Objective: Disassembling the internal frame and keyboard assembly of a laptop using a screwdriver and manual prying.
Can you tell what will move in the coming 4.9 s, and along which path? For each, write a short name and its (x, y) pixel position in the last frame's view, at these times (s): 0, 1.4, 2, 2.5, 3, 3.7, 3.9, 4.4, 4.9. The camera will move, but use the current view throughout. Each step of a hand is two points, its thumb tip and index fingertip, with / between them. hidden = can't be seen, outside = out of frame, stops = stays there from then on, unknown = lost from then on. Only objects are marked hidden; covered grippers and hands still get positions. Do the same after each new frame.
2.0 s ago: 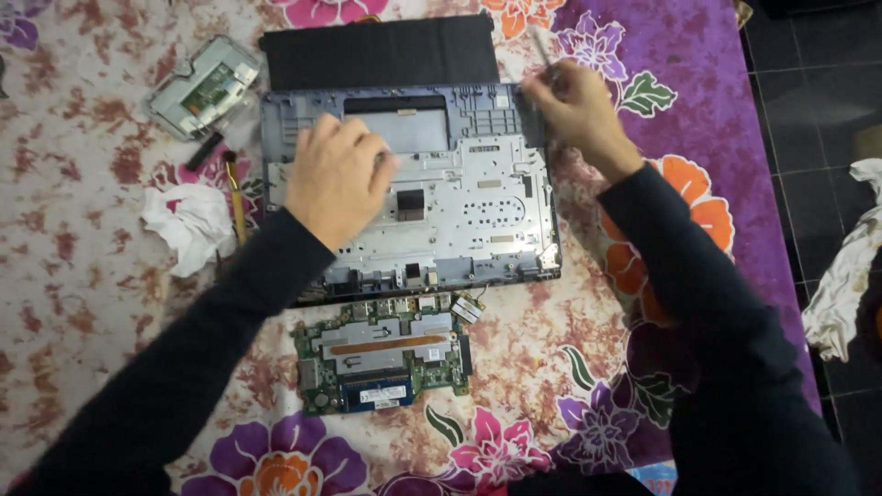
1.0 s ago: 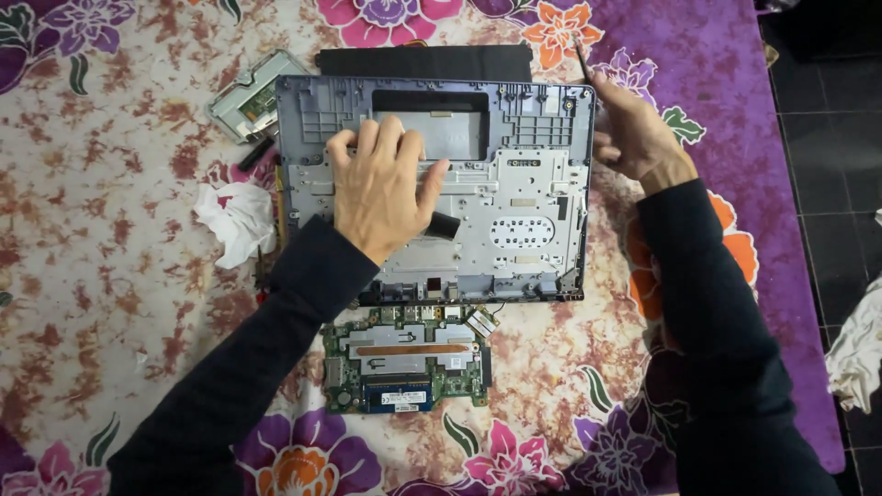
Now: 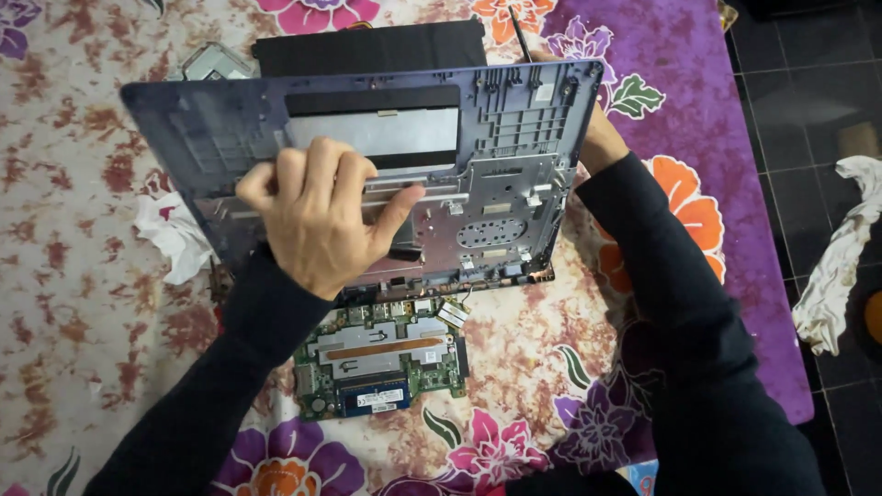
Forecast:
grey laptop top case with metal keyboard plate: (379, 190) (383, 191) (387, 195) (384, 209) (384, 196) (388, 193) stops
black screwdriver: (526, 52) hidden (640, 276) (611, 287) (602, 273) (607, 287) (607, 297) (604, 299) (590, 245)
left hand: (419, 190)/(357, 189) (431, 200)/(360, 180) (390, 182)/(358, 166) (231, 156)/(123, 121) (181, 163)/(225, 176) (187, 171)/(210, 206) (184, 174)/(205, 208) (185, 176)/(207, 209) (313, 230)/(156, 145)
right hand: (531, 123)/(528, 96) (579, 78)/(570, 56) (630, 290)/(623, 264) (610, 295)/(610, 284) (625, 291)/(593, 263) (601, 299)/(600, 273) (599, 311)/(602, 287) (600, 309)/(596, 288) (546, 267)/(558, 241)

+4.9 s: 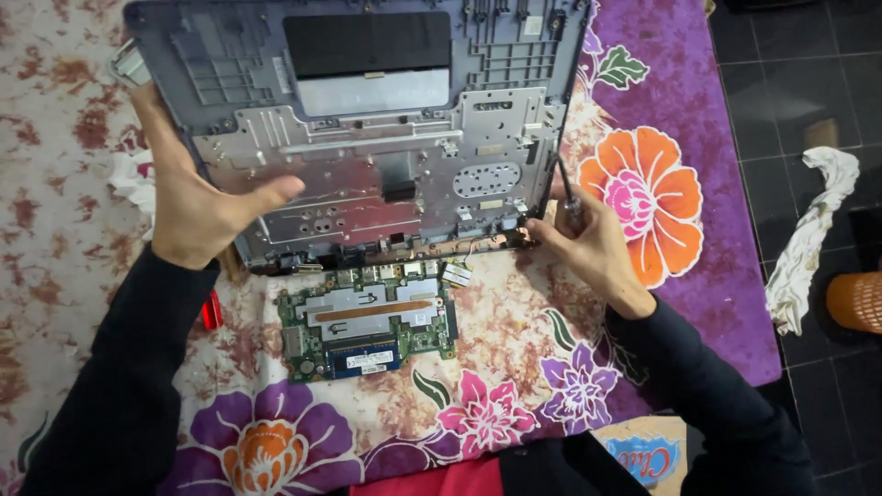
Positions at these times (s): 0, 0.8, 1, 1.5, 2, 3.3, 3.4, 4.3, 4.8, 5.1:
black screwdriver: (571, 201) (620, 167) (569, 156) (509, 129) (482, 102) (326, 28) (332, 26) (327, 24) outside outside
left hand: (296, 181)/(130, 79) (238, 143)/(133, 63) (165, 111)/(172, 53) (154, 121)/(189, 82) (260, 142)/(233, 103) (275, 148)/(249, 107) (278, 148)/(251, 107) (301, 154)/(258, 108) (287, 146)/(256, 121) (287, 140)/(250, 124)
right hand: (528, 224)/(541, 198) (586, 162)/(581, 151) (567, 127)/(530, 107) (507, 96)/(504, 86) (487, 98)/(473, 101) (309, 27)/(307, 50) (322, 21)/(313, 45) (320, 55)/(335, 69) (266, 80)/(322, 99) (301, 77)/(317, 79)

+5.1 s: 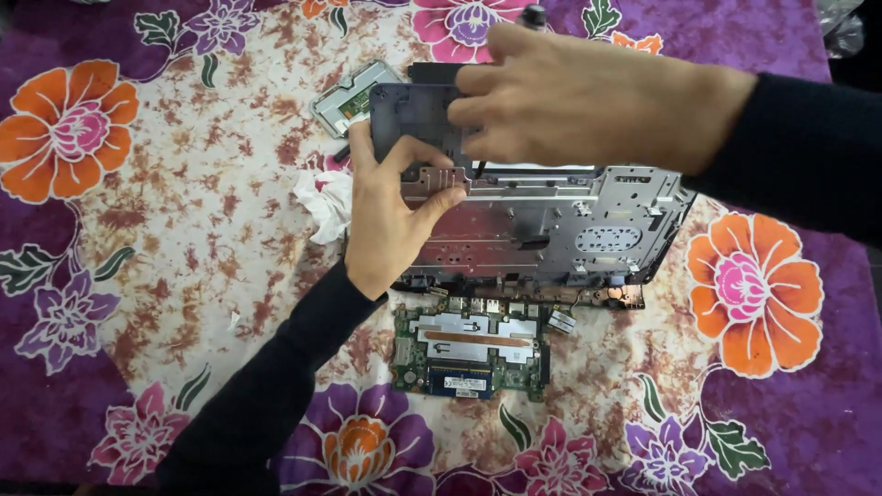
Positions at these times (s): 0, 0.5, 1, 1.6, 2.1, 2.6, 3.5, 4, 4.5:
black screwdriver: (510, 80) (562, 86) (570, 114) (550, 113) (544, 111) (581, 110) (660, 115) (654, 99) (637, 93)
left hand: (469, 185)/(442, 169) (462, 188)/(441, 170) (461, 186)/(441, 169) (464, 187)/(443, 171) (461, 183)/(443, 167) (456, 182)/(446, 161) (439, 175)/(351, 115) (403, 166)/(345, 114) (407, 163)/(349, 110)
right hand: (493, 140)/(506, 143) (580, 96)/(545, 111) (566, 129)/(572, 133) (547, 119)/(554, 125) (537, 117)/(551, 124) (586, 93)/(591, 114) (717, 114)/(631, 129) (669, 98)/(608, 136) (634, 120)/(652, 158)

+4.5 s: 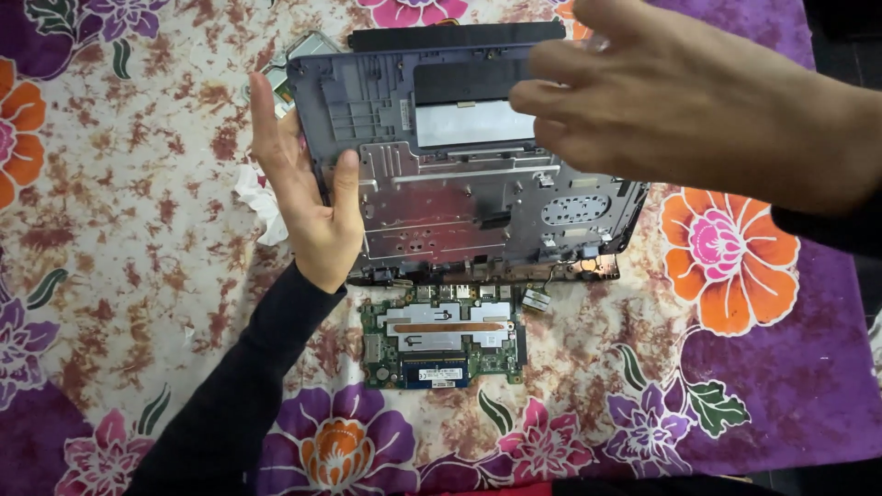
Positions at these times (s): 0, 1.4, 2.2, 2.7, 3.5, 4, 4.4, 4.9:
grey laptop top case with metal keyboard plate: (482, 172) (470, 170) (472, 169) (474, 168) (474, 170) (478, 167) (463, 171) (458, 176)
black screwdriver: (593, 50) (586, 65) (599, 51) (610, 75) (576, 89) (542, 92) (540, 85) (564, 137)
left hand: (342, 154)/(260, 99) (302, 157)/(272, 111) (306, 159)/(286, 123) (307, 159)/(287, 122) (310, 157)/(274, 117) (310, 152)/(298, 118) (279, 156)/(288, 111) (272, 158)/(320, 127)
right hand: (592, 82)/(614, 124) (606, 96)/(537, 92) (596, 72)/(548, 83) (618, 86)/(559, 100) (564, 106)/(540, 106) (577, 62)/(562, 96) (548, 98)/(514, 85) (563, 124)/(547, 134)

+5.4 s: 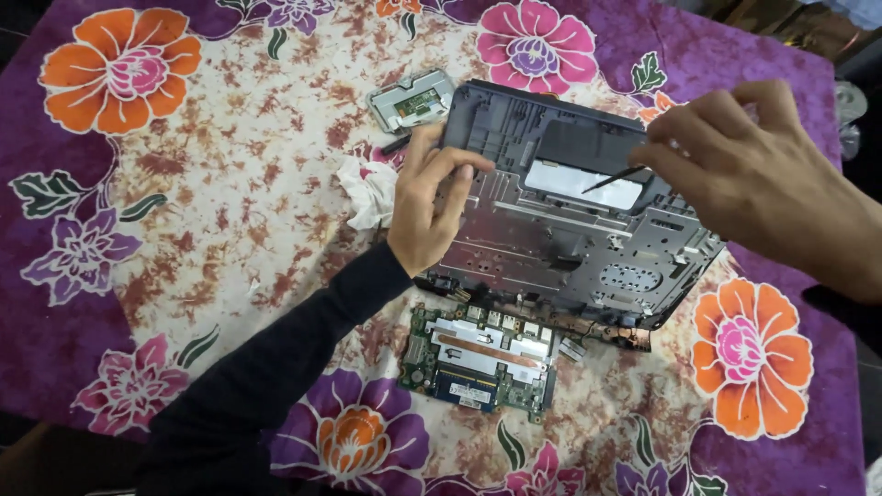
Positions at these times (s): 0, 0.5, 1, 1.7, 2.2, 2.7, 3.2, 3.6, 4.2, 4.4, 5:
grey laptop top case with metal keyboard plate: (573, 215) (574, 217) (575, 219) (576, 217) (579, 218) (588, 226) (580, 230) (586, 224) (575, 225) stops
black screwdriver: (650, 164) (592, 160) (577, 146) (581, 123) (558, 128) (587, 104) (636, 86) (843, 255) (736, 365) (734, 368) (744, 348)
left hand: (467, 168)/(488, 170) (443, 163)/(464, 142) (442, 149)/(439, 105) (447, 144)/(448, 103) (444, 137)/(439, 102) (491, 151)/(500, 163) (520, 185)/(500, 179) (525, 188)/(504, 183) (520, 168)/(491, 180) stops
right hand: (679, 177)/(636, 151) (608, 149)/(574, 158) (572, 148)/(545, 149) (587, 151)/(543, 159) (575, 138)/(543, 148) (566, 144)/(568, 153) (589, 130)/(594, 137) (812, 254)/(830, 239) (727, 370)/(738, 360) (716, 367)/(729, 360) (728, 359)/(727, 339)

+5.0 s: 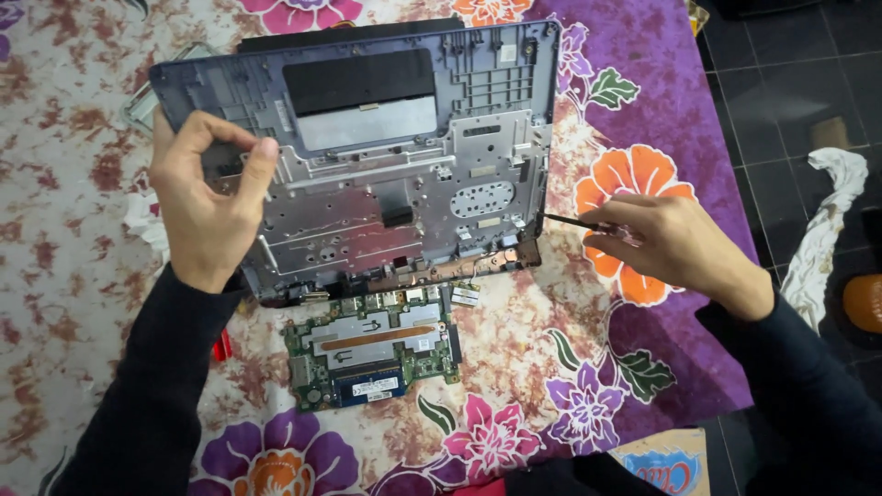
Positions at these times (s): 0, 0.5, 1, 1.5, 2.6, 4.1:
black screwdriver: (601, 227) (596, 236) (595, 227) (598, 211) (616, 149) (621, 160)
left hand: (267, 138)/(253, 160) (254, 140)/(241, 179) (238, 123)/(230, 181) (256, 133)/(235, 166) (250, 139)/(234, 162) (281, 151)/(267, 158)
right hand: (590, 245)/(584, 224) (582, 248)/(583, 226) (595, 243)/(600, 225) (595, 214)/(607, 208) (615, 157)/(608, 139) (618, 170)/(604, 154)

